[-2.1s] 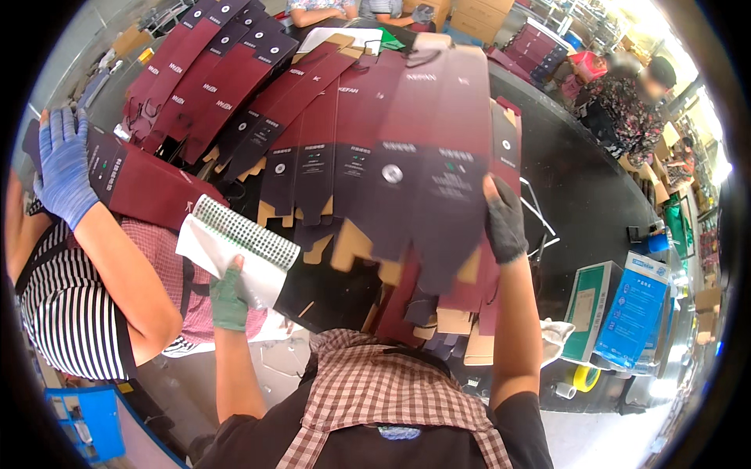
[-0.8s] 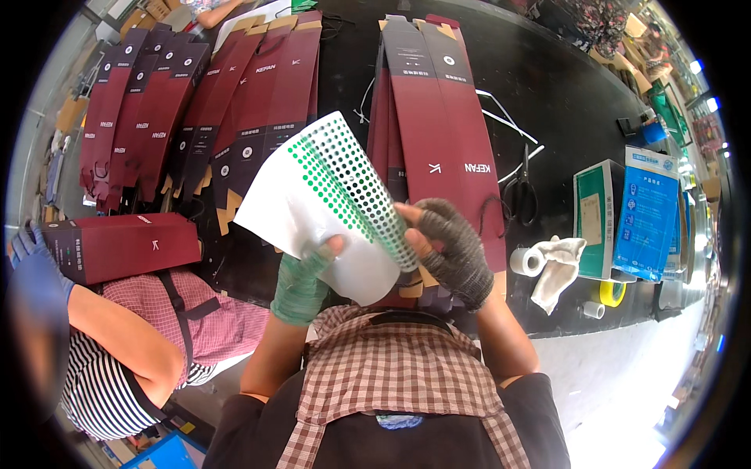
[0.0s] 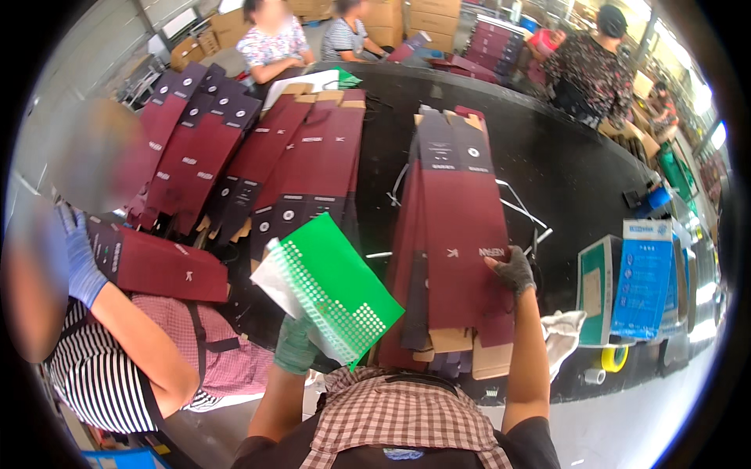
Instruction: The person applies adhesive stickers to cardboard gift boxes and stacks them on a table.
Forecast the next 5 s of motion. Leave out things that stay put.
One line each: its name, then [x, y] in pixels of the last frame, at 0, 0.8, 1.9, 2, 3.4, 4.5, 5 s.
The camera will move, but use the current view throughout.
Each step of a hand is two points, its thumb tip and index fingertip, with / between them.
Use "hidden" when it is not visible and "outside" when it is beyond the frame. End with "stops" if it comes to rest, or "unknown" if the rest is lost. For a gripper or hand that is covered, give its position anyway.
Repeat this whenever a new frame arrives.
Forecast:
green dot sticker sheet: [326, 287] [290, 285] [283, 289] [285, 288] [283, 276] [355, 278] [386, 284]
flat maroon gift box: [466, 232] [504, 122] [489, 137] stops
flat maroon gift box: hidden [424, 262] [444, 239] [446, 240] [601, 236] [426, 244] [426, 244]
left hand: [313, 311]/[319, 293] [286, 297]/[294, 294] [279, 293]/[283, 289] [280, 292]/[285, 288] [276, 288]/[278, 276] [373, 320]/[358, 293] [387, 325]/[384, 311]
right hand: [489, 258]/[504, 247] [543, 143]/[536, 130] [466, 259]/[495, 246] [465, 271]/[491, 261] [585, 273]/[577, 248] [392, 316]/[391, 304] [407, 320]/[407, 310]

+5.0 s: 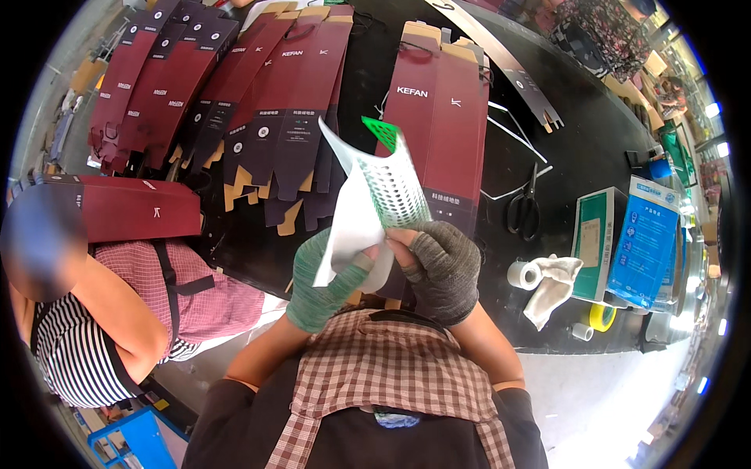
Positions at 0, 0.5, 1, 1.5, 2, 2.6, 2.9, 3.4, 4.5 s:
green dot sticker sheet: [373, 202] [383, 199] [379, 199] [368, 204] [351, 205] [303, 208] [301, 206] [307, 206] [295, 204]
left hand: [374, 252]/[370, 234] [384, 256]/[380, 238] [384, 254]/[379, 235] [379, 252]/[377, 235] [349, 235]/[340, 214] [301, 228]/[296, 214] [301, 226]/[294, 209] [303, 227]/[296, 210] [294, 226]/[297, 213]
right hand: [397, 246]/[397, 233] [403, 248]/[405, 234] [400, 247]/[405, 236] [396, 249]/[398, 236] [447, 227]/[435, 226] [448, 216]/[450, 214] [447, 220]/[449, 217] [450, 222]/[446, 215] [497, 245]/[503, 226]

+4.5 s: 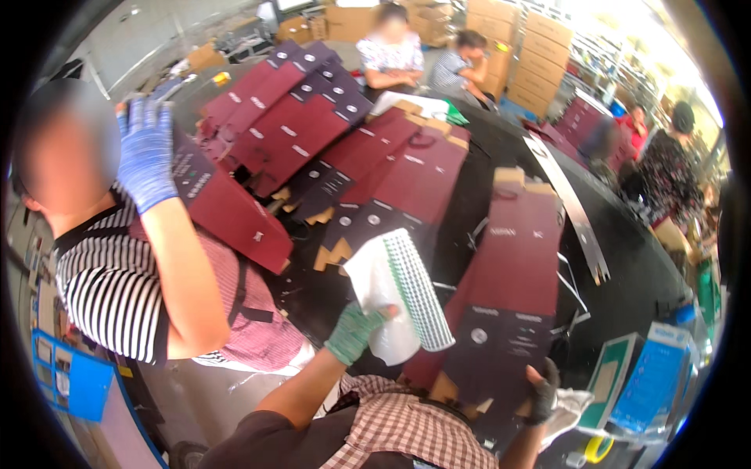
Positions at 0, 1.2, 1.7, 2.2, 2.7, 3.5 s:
green dot sticker sheet: [399, 293] [400, 297] [412, 299] [442, 308] [450, 312] [405, 284]
left hand: [394, 310]/[395, 300] [397, 314]/[392, 303] [409, 315]/[404, 298] [444, 344]/[433, 315] [448, 346]/[437, 318] [403, 308]/[390, 283]
right hand: [533, 370]/[541, 357] [490, 371]/[523, 355] [505, 376]/[526, 359] [462, 344]/[467, 334] [468, 345]/[474, 337] [511, 348]/[515, 345]

